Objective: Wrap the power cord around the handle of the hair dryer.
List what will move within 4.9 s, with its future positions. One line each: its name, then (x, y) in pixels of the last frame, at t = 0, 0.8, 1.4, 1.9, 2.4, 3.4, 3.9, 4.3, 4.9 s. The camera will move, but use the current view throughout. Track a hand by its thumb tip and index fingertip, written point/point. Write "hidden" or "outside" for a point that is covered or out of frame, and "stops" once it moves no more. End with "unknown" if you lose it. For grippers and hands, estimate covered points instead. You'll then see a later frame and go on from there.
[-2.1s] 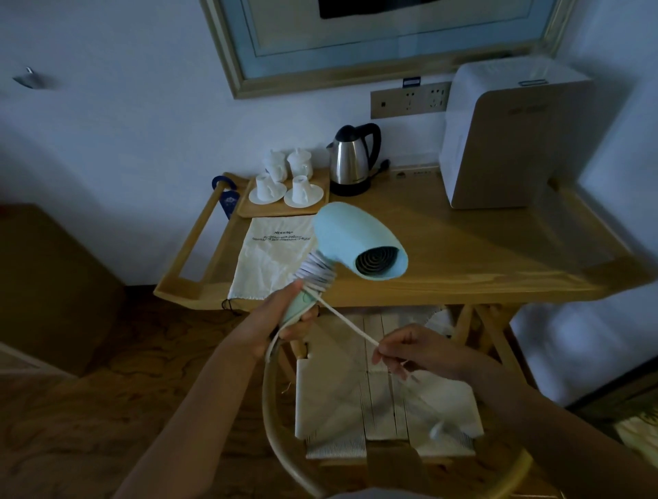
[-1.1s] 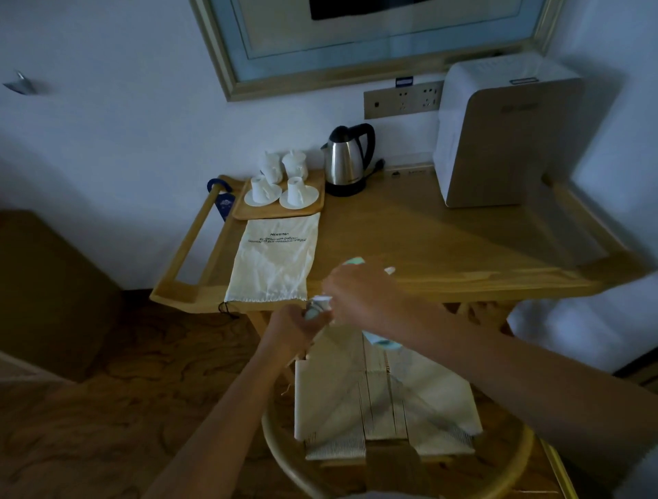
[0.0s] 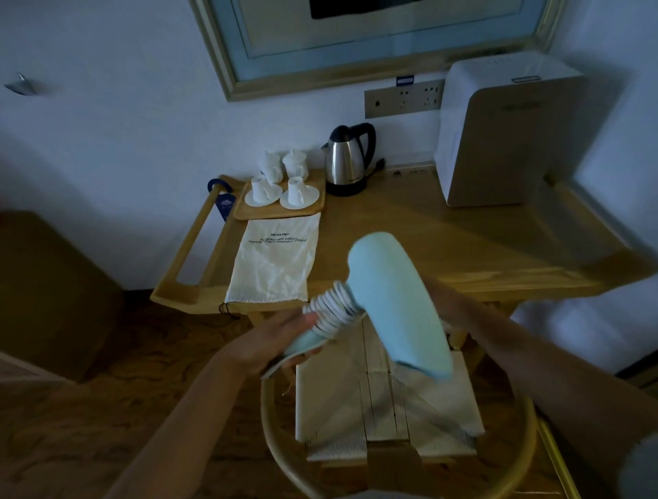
light blue hair dryer with white cord: (380, 298) (355, 288) (354, 248) (346, 253) (422, 329) (361, 265) (367, 249) (369, 249) (351, 260)
left hand: (318, 309)/(330, 329) (309, 333)/(316, 346) (324, 296)/(339, 309) (312, 288)/(340, 308) (355, 327)/(357, 342) (336, 301)/(346, 317) (344, 303)/(365, 317) (352, 290)/(361, 279) (353, 285)/(345, 279)
right hand: (392, 303)/(387, 303) (319, 328)/(310, 326) (368, 314)/(368, 321) (378, 341)/(368, 350) (404, 285)/(407, 290) (360, 299)/(362, 301) (346, 305)/(340, 298) (351, 309)/(347, 295) (346, 319)/(363, 306)

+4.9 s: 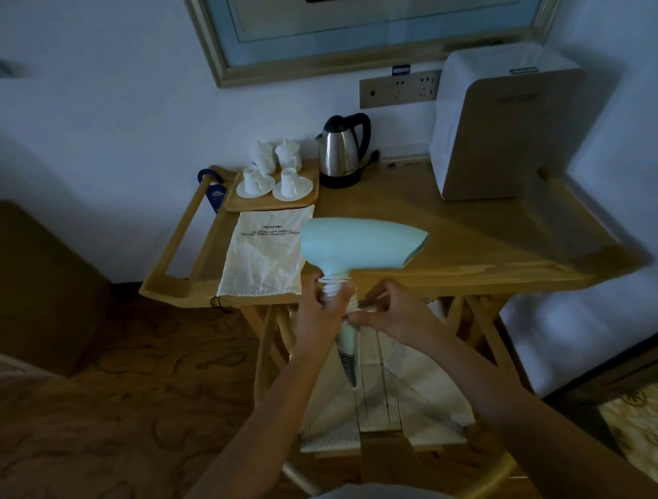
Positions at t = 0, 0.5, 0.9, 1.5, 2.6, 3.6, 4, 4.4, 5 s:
light blue hair dryer with white cord: (347, 254) (331, 254) (332, 261) (336, 264) (372, 272) (370, 276) (366, 276) (383, 285) (376, 290)
left hand: (349, 279)/(341, 273) (332, 279)/(333, 275) (335, 289)/(333, 275) (337, 292)/(329, 283) (368, 299)/(355, 285) (371, 302)/(354, 291) (369, 303)/(352, 289) (380, 308)/(363, 295) (376, 313)/(359, 300)
right hand: (343, 314)/(359, 300) (371, 307)/(386, 342) (355, 339)/(351, 331) (373, 329)/(376, 341) (372, 343)/(375, 344) (370, 370)/(377, 349) (371, 361)/(374, 331) (375, 385)/(366, 372) (364, 373)/(357, 364)

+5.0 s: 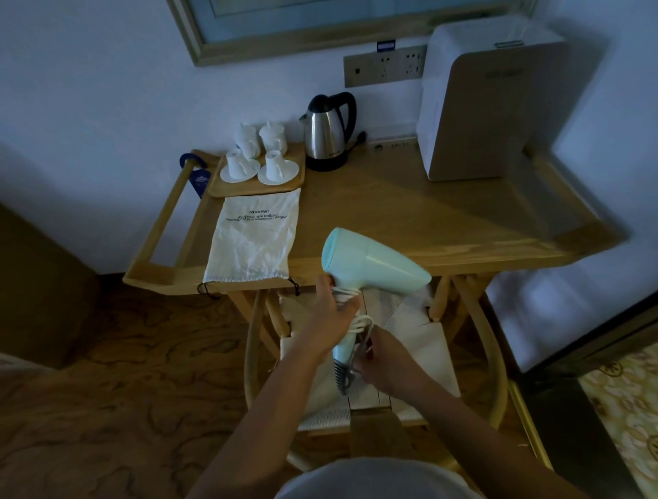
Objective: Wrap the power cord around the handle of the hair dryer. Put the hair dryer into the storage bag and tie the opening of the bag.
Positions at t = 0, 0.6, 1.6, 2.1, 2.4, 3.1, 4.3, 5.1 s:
light blue hair dryer with white cord: (359, 271) (342, 269) (334, 253) (366, 258) (357, 265) (332, 235) (399, 262) (337, 280)
white cloth drawstring bag: (253, 238) (253, 238) (253, 238) (253, 238) (253, 238) (253, 238) (345, 230) (346, 226)
left hand: (359, 293)/(343, 281) (344, 294)/(340, 289) (338, 279)/(339, 271) (370, 287)/(363, 280) (359, 292)/(354, 284) (271, 251)/(268, 233) (333, 281)/(332, 257) (326, 250)/(330, 247)
right hand: (348, 351)/(341, 343) (365, 361)/(364, 350) (343, 338)/(351, 277) (369, 312)/(372, 274) (355, 316)/(359, 283) (324, 271)/(328, 253) (401, 299)/(399, 276) (352, 305)/(342, 290)

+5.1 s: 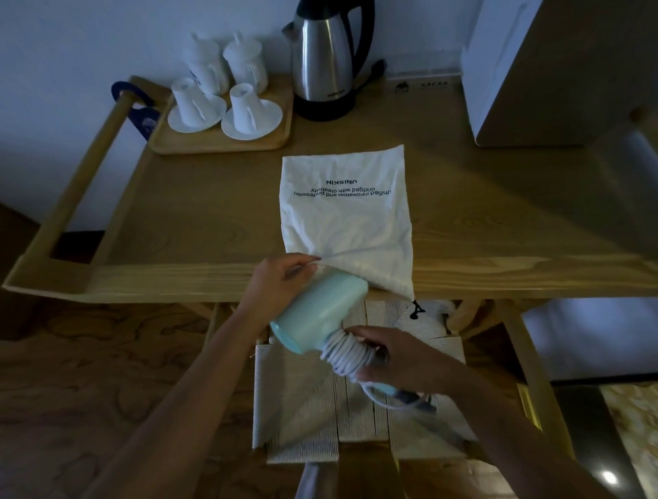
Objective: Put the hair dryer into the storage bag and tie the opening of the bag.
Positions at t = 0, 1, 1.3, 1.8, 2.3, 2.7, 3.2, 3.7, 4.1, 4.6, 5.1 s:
light blue hair dryer with white cord: (327, 321) (352, 300) (348, 300) hidden hidden hidden hidden hidden hidden hidden hidden
white cloth drawstring bag: (347, 218) (352, 217) (352, 218) (351, 216) (341, 196) (348, 199) (355, 199) (361, 203) (363, 205) (364, 199) (372, 208)
left hand: (312, 263)/(319, 256) (314, 284)/(324, 271) (314, 286)/(324, 274) (294, 294)/(319, 279) (307, 273)/(313, 249) (366, 277)/(354, 243) (368, 264)/(354, 255) (365, 255)/(356, 242) (378, 271)/(360, 232) (369, 265)/(380, 250) (383, 265)/(382, 250)
right hand: (349, 373)/(333, 336) (356, 350)/(350, 279) (356, 343)/(362, 253) (342, 297)/(360, 264) (370, 253)/(377, 224) (402, 265)/(397, 258) (398, 274)/(403, 277) (409, 282)/(413, 285) (426, 261)/(422, 256) (417, 269)/(410, 257) (430, 276)/(431, 269)

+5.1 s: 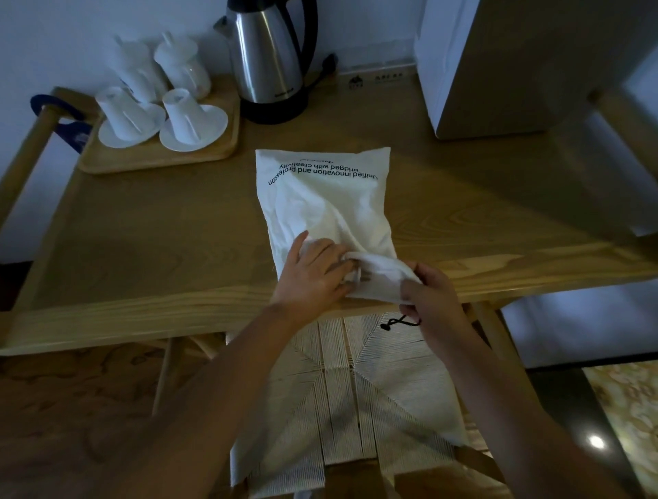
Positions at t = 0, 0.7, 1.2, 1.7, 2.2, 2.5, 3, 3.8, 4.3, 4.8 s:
white cloth drawstring bag: (329, 218) (335, 223) (336, 224) (335, 231) stops
left hand: (346, 280)/(345, 263) (316, 298)/(278, 273) (279, 315)/(294, 322) (255, 383)/(260, 394) (306, 313)/(323, 312) (313, 309)/(319, 325) (275, 323)/(271, 335) (258, 254)/(277, 245) (284, 179)/(273, 172) (298, 153)/(303, 117)
right hand: (397, 290)/(396, 284) (400, 334)/(405, 313) (418, 326)/(403, 339) (437, 357)/(433, 365) (382, 315)/(371, 324) (395, 311)/(395, 327) (424, 312)/(430, 318) (436, 208)/(404, 208) (349, 161)/(341, 169) (349, 138)/(354, 117)

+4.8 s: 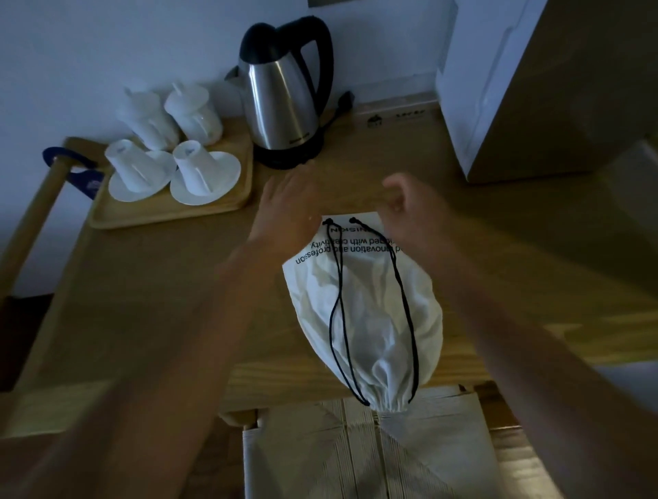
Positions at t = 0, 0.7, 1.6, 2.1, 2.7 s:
white cloth drawstring bag: (365, 307) (362, 288) (535, 288) (601, 267) (606, 256)
left hand: (317, 212)/(323, 173) (291, 311)/(274, 285) (343, 316)/(322, 285) stops
right hand: (377, 203)/(381, 177) (340, 310)/(354, 269) (516, 308)/(538, 271) (576, 287)/(604, 259) (561, 283)/(578, 240)

